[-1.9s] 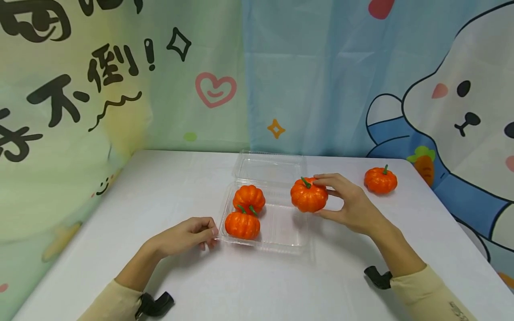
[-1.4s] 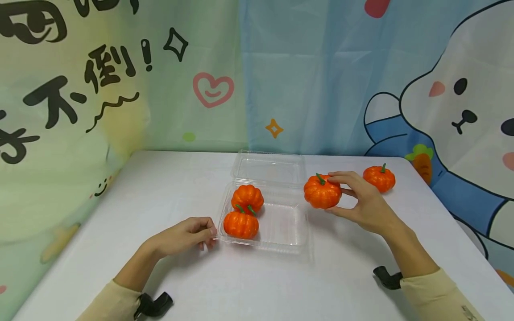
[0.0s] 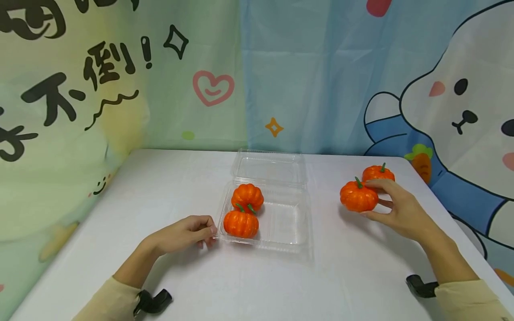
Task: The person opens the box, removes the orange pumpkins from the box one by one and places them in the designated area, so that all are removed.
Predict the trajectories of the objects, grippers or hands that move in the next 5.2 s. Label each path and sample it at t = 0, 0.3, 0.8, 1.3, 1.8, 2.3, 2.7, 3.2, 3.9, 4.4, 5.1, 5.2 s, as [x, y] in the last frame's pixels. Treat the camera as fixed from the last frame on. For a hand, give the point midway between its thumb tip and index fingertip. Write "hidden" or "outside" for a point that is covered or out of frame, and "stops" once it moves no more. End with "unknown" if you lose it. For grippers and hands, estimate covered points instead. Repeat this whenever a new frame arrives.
small orange toy pumpkin: [359, 197] [366, 195] [378, 200] [387, 202] stops
right hand: [367, 199] [374, 197] [386, 202] [391, 203] [395, 205] [396, 204] [393, 201] [393, 194] [370, 188] [345, 185] [311, 181] [307, 181]

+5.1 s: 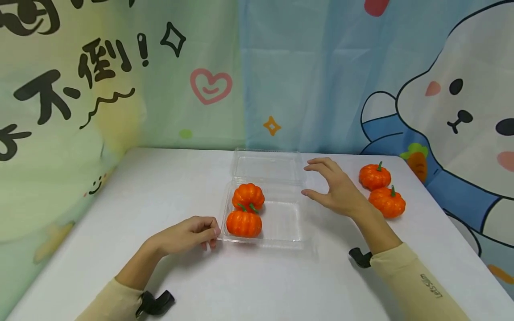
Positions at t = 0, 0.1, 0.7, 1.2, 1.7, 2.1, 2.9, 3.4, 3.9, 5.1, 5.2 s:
small orange toy pumpkin: [248, 197] [248, 197] [248, 197] [248, 197] [248, 197] [248, 197] [253, 201] [257, 203] [266, 202] [288, 191] [291, 190]
small orange toy pumpkin: [244, 224] [244, 224] [244, 224] [244, 224] [244, 224] [244, 224] [244, 224] [244, 224] [244, 224] [261, 210] [264, 210]
right hand: [309, 180] [305, 180] [292, 181] [280, 185] [269, 191] [264, 196] [263, 203] [264, 204] [270, 204] [292, 195] [295, 193]

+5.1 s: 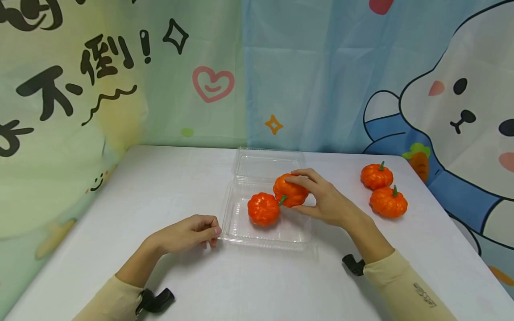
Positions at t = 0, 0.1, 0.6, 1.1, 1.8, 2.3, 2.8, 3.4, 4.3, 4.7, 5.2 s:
small orange toy pumpkin: [291, 190] [294, 189] [308, 188] [325, 188] [350, 188] [358, 196] [374, 206] [389, 221] [410, 232] stops
right hand: [294, 194] [298, 192] [314, 192] [331, 191] [356, 192] [364, 199] [378, 208] [393, 219] [414, 229] stops

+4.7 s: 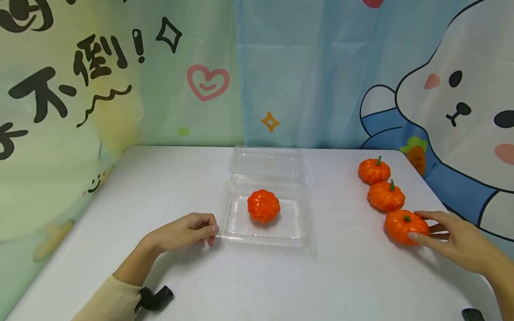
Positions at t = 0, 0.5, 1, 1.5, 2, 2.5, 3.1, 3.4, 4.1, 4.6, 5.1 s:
right hand: [413, 224] [415, 225] [412, 215] [395, 204] [369, 197] [339, 193] [317, 189] [306, 188] [278, 193] [262, 202] [262, 207]

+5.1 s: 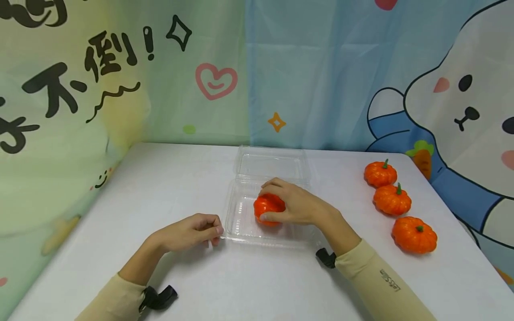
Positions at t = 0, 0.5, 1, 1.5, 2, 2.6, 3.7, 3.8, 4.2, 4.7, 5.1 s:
small orange toy pumpkin: [269, 210] [283, 218] [292, 216] [294, 214] [290, 208] [297, 205] [340, 200] [344, 202] [363, 207] [383, 215] [405, 219]
right hand: [267, 207] [276, 212] [290, 216] [294, 213] [295, 208] [301, 206] [343, 205] [346, 206] [367, 208] [385, 213] [406, 219]

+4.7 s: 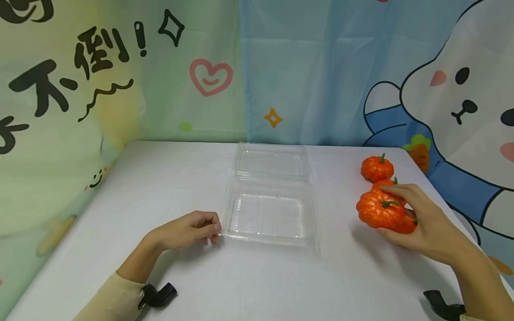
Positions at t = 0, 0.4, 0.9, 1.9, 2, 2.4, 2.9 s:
small orange toy pumpkin: [381, 210] [403, 214] [418, 225] [441, 256] [441, 260] [439, 262] [432, 260]
right hand: [382, 208] [404, 214] [419, 224] [440, 250] [440, 253] [437, 255] [432, 255]

